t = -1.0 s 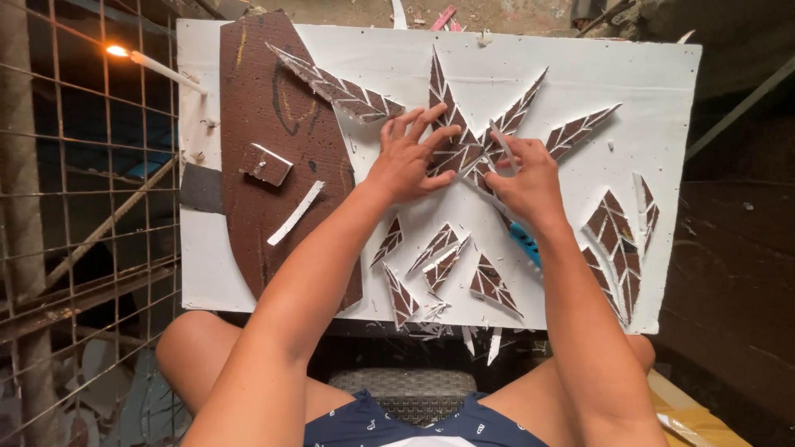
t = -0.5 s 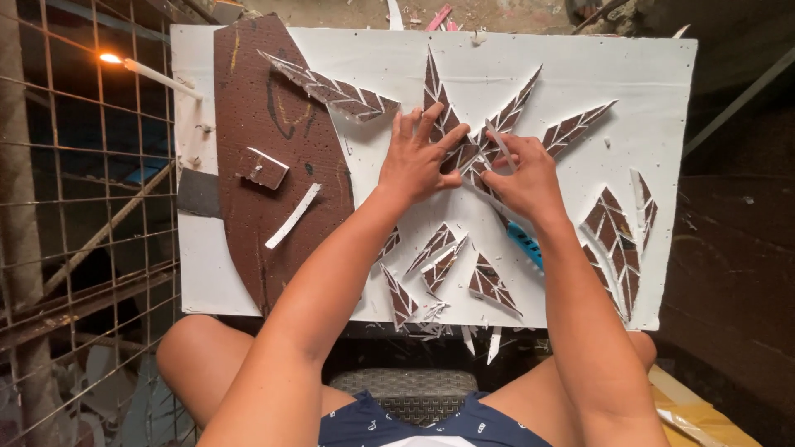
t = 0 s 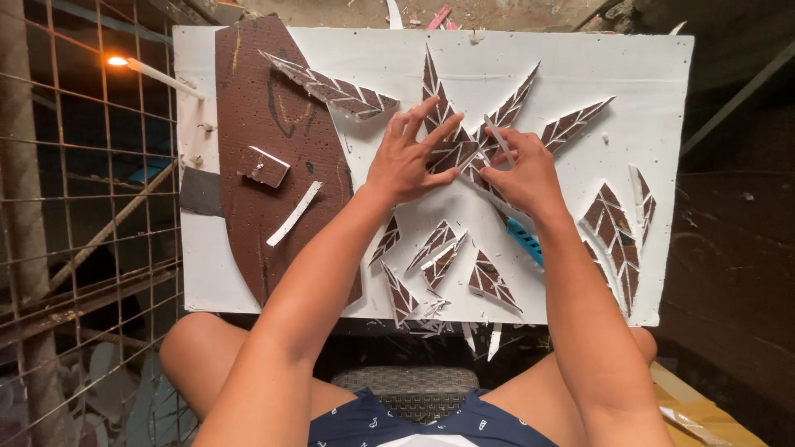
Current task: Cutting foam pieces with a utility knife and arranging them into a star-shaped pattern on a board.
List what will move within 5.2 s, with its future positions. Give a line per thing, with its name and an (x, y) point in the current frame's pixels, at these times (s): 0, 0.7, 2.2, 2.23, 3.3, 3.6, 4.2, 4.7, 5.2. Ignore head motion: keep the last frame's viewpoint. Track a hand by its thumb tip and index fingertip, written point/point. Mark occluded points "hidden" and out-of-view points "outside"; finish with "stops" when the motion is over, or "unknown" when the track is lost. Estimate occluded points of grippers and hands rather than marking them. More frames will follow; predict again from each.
translucent glue stick: (499, 142) (523, 137) (504, 122) (504, 122) (515, 248) (522, 210) (525, 206) (529, 217) (516, 201)
blue utility knife: (527, 243) (527, 243) (527, 243) (527, 243) (510, 269) (498, 270) stops
brown pointed foam piece with white veins: (486, 184) (486, 184) (486, 184) (486, 184) (486, 184) (492, 193) (491, 192) (495, 202) (494, 199)
left hand: (457, 170)/(464, 115) (453, 169)/(459, 128) stops
right hand: (486, 172)/(490, 129) (508, 145)/(503, 146) (489, 141)/(498, 113) (490, 140)/(499, 113) (502, 262)/(505, 249) (502, 216)/(514, 198) (512, 211)/(519, 197) (514, 225)/(526, 210) (501, 216)/(517, 196)

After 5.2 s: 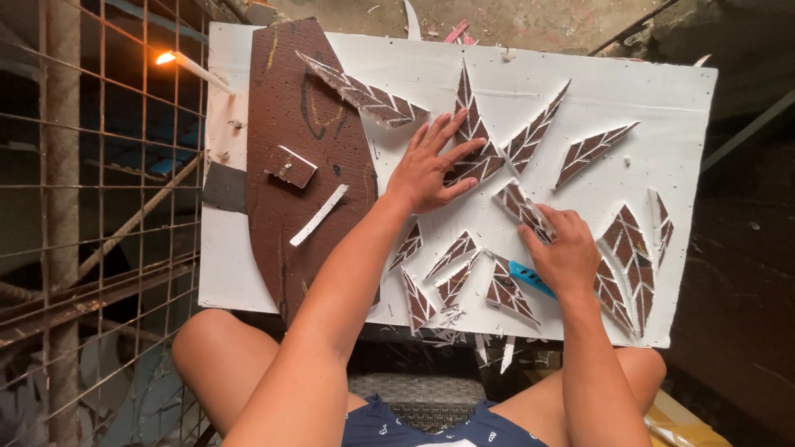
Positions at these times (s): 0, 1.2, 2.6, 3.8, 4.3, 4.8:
translucent glue stick: (538, 214) (527, 202) (457, 154) (185, 74) stops
brown pointed foam piece with white veins: (523, 210) (514, 193) hidden (520, 214) stops
right hand: (522, 227)/(539, 209) (517, 209)/(527, 192) (452, 155)/(445, 140) (197, 94)/(194, 103) stops

